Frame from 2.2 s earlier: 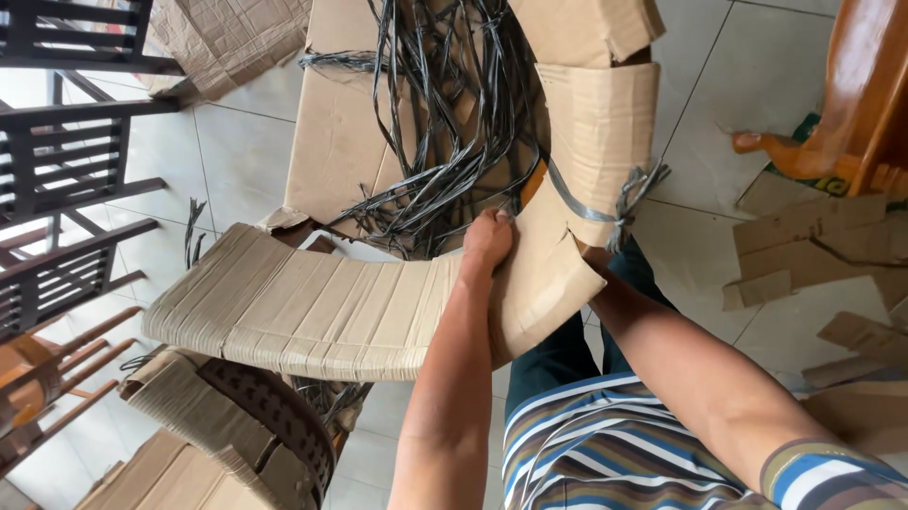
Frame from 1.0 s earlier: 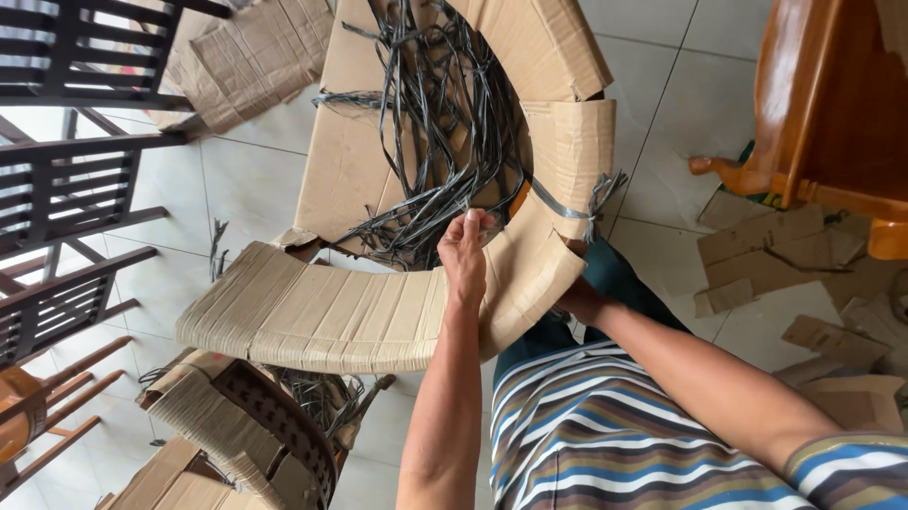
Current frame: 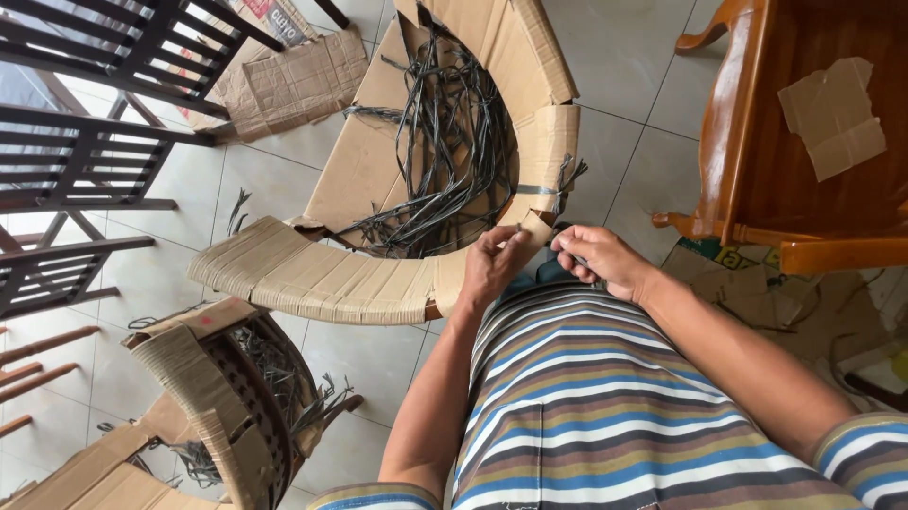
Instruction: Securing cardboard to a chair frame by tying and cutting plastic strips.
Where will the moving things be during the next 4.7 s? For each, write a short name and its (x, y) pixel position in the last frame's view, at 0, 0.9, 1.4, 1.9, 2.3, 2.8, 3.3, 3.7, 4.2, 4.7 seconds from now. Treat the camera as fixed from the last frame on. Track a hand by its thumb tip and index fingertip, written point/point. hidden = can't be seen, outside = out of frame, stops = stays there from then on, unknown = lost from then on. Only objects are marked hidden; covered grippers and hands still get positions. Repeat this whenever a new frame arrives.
dark gray plastic strip: (559, 249) (556, 223) (546, 217) (548, 224) (546, 222) (550, 233) (564, 246) (561, 259) (542, 251) (527, 241)
left hand: (528, 233)/(530, 233) (540, 242)/(539, 250) (540, 221)/(541, 238) (529, 218)/(532, 232) (529, 221)/(531, 235) (524, 223)/(528, 237) (512, 224)/(524, 230) (500, 229)/(513, 227) (561, 261)/(562, 256) (525, 285)/(505, 251)
right hand: (563, 239)/(554, 245) (575, 203)/(539, 226) (575, 195)/(545, 217) (567, 231)/(563, 218) (555, 238)/(557, 220) (573, 255)/(572, 263) (616, 256)/(611, 269) (612, 276)/(612, 283) (548, 263)/(533, 238) (578, 244)/(575, 251)

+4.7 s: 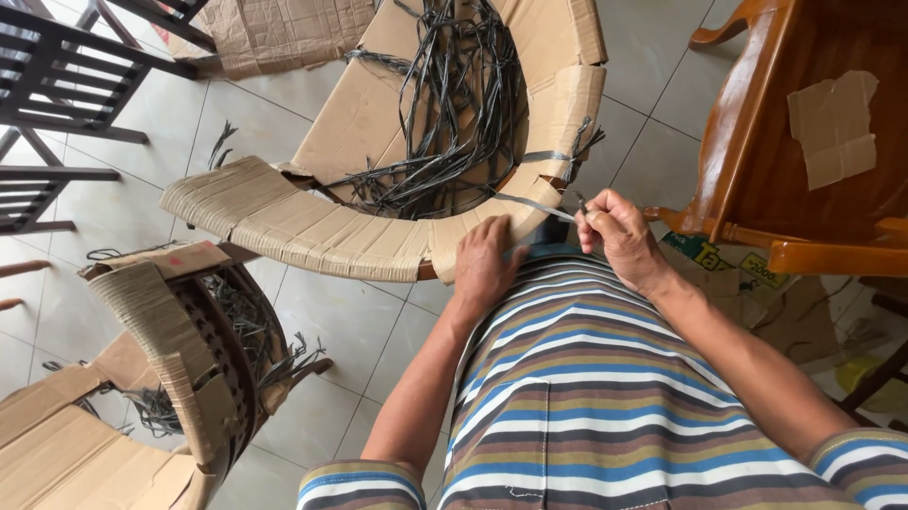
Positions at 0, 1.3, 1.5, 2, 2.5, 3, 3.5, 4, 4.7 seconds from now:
dark gray plastic strip: (536, 205) (532, 195) (535, 199) (560, 206) (568, 211) (558, 205) (564, 195) (544, 198) (534, 207)
left hand: (525, 252)/(509, 216) (518, 232)/(503, 213) (518, 236)/(502, 216) (562, 219)/(562, 215) (560, 222)/(559, 220) (564, 218)/(548, 233) (569, 213)/(550, 230) (542, 194)/(543, 202) (533, 197)/(523, 185)
right hand: (588, 213)/(584, 221) (578, 210)/(573, 219) (596, 210)/(590, 220) (588, 209)/(585, 221) (588, 213)/(588, 222) (564, 211)/(563, 190) (574, 197)/(572, 188) (556, 217)/(553, 203) (541, 220)/(552, 229)

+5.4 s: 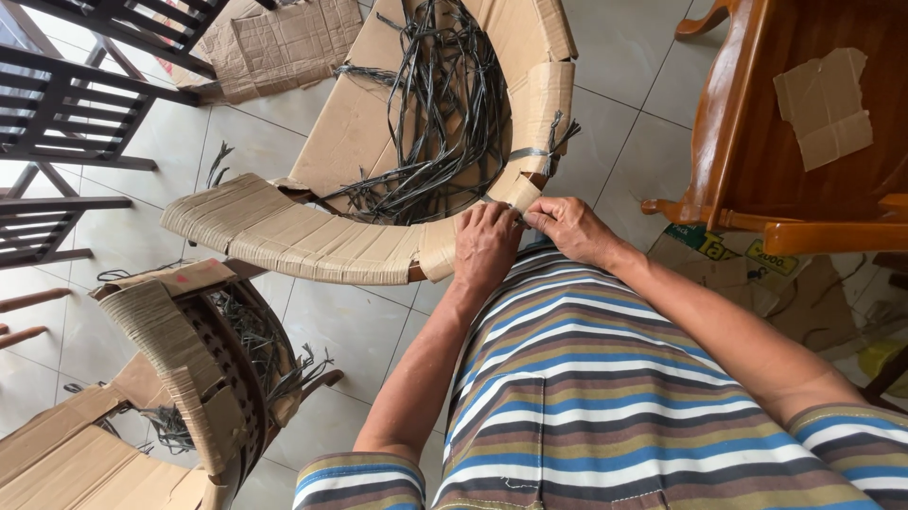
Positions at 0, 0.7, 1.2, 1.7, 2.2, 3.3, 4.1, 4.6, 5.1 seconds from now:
dark gray plastic strip: (516, 214) (521, 203) (526, 204) (539, 200) (524, 181) (513, 178) (518, 191) stops
left hand: (519, 227)/(516, 217) (479, 200)/(474, 210) (483, 177)/(484, 193) (536, 211)/(538, 196) (530, 202)/(531, 201) (518, 188)/(523, 195) (520, 207)/(506, 180) (512, 204)/(509, 195) (525, 217)/(517, 201)
right hand: (524, 213)/(522, 224) (564, 202)/(563, 209) (572, 210)/(568, 219) (559, 204)/(561, 220) (542, 192)/(530, 174) (521, 192)/(521, 194) (521, 194)/(516, 190) (522, 197)/(517, 202) (522, 195)/(521, 205)

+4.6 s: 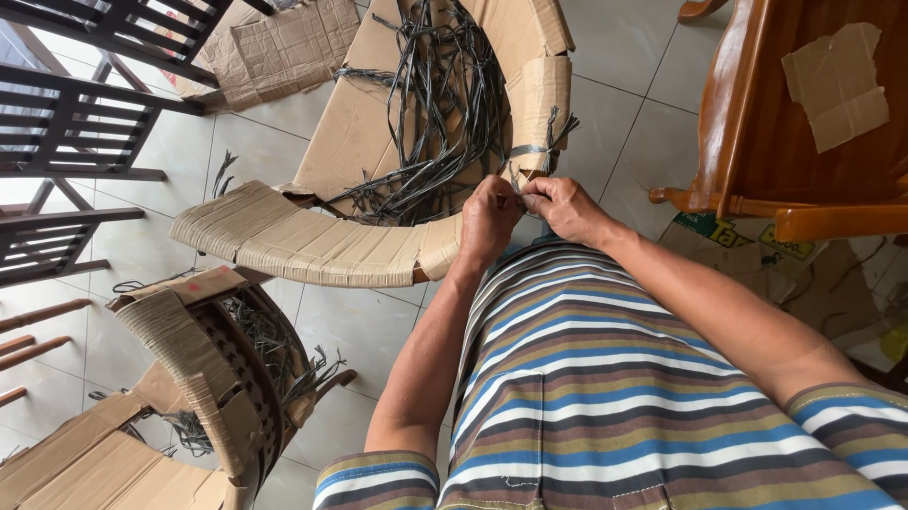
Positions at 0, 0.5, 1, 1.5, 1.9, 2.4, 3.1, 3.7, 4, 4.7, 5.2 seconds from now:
left hand: (512, 202)/(508, 194) (525, 215)/(516, 200) (522, 206)/(513, 210) (483, 214)/(478, 214) (455, 232)/(451, 237) (449, 225)/(448, 234) (441, 224)/(439, 231) (432, 230)/(430, 239) (433, 231)/(432, 236) (514, 76)/(510, 83) (511, 89)/(510, 95)
right hand: (521, 195)/(516, 201) (521, 193)/(521, 203) (527, 193)/(531, 200) (580, 187)/(583, 193) (639, 264)/(644, 266) (606, 239)/(610, 237) (656, 151)/(657, 152) (685, 90)/(680, 94) (621, 8)/(617, 14) (489, 20)/(481, 13) (459, 36)/(463, 37)

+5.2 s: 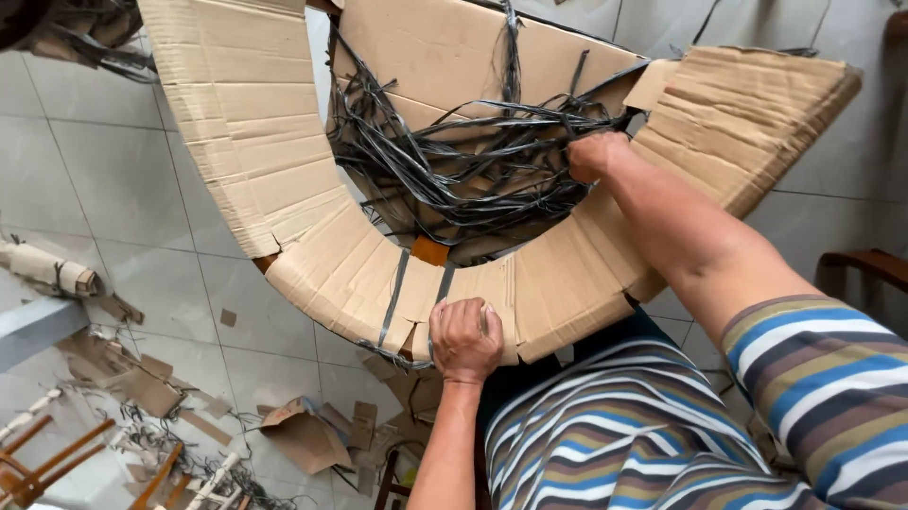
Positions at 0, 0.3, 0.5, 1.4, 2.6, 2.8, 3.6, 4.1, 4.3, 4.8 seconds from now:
dark gray plastic strip: hidden (562, 130) (546, 131) (654, 292) (782, 346) (874, 300) (621, 138) (599, 133) (600, 122) (784, 167)
left hand: (489, 308)/(485, 306) (486, 310)/(483, 305) (487, 309)/(483, 304) (582, 293)/(574, 299) (590, 291)/(566, 307) (569, 256)/(560, 277) (647, 133)/(632, 164) (606, 131)/(608, 137) (615, 115)/(616, 123) (720, 92)/(717, 114)
right hand: (572, 166)/(575, 164) (564, 156)/(567, 161) (550, 146)/(542, 145) (800, 352)/(776, 290) (840, 343)/(813, 362) (872, 312)/(858, 319) (662, 196)/(651, 197) (659, 191)/(651, 194) (665, 185)/(658, 188) (798, 177)/(778, 191)

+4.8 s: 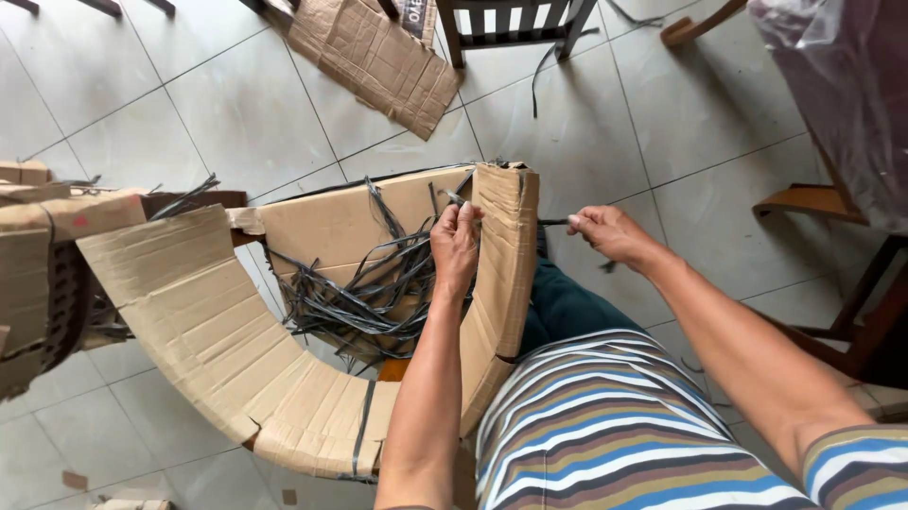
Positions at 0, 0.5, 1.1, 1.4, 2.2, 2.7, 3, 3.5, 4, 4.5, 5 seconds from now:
dark gray plastic strip: (550, 221) (546, 236) (560, 220) (538, 229) (530, 223) (513, 211) (511, 224) (517, 234) (527, 223) (553, 224) (529, 206)
left hand: (469, 204)/(481, 214) (517, 218)/(523, 218) (445, 200)/(462, 203) (525, 206)/(532, 204) (523, 211)/(517, 226) (514, 200)/(523, 225) (499, 203)/(512, 218) (527, 245)/(513, 243) (485, 233)/(482, 242) (523, 211)/(533, 215) (540, 233)/(541, 212)
right hand: (572, 219)/(569, 232) (568, 231)/(562, 243) (609, 200)/(597, 214) (547, 227)/(546, 237) (553, 217)/(546, 220) (525, 231)/(519, 209) (512, 246)/(517, 239) (532, 239)/(521, 238) (574, 215)/(570, 220) (600, 213)/(593, 229) (537, 216)/(541, 233)

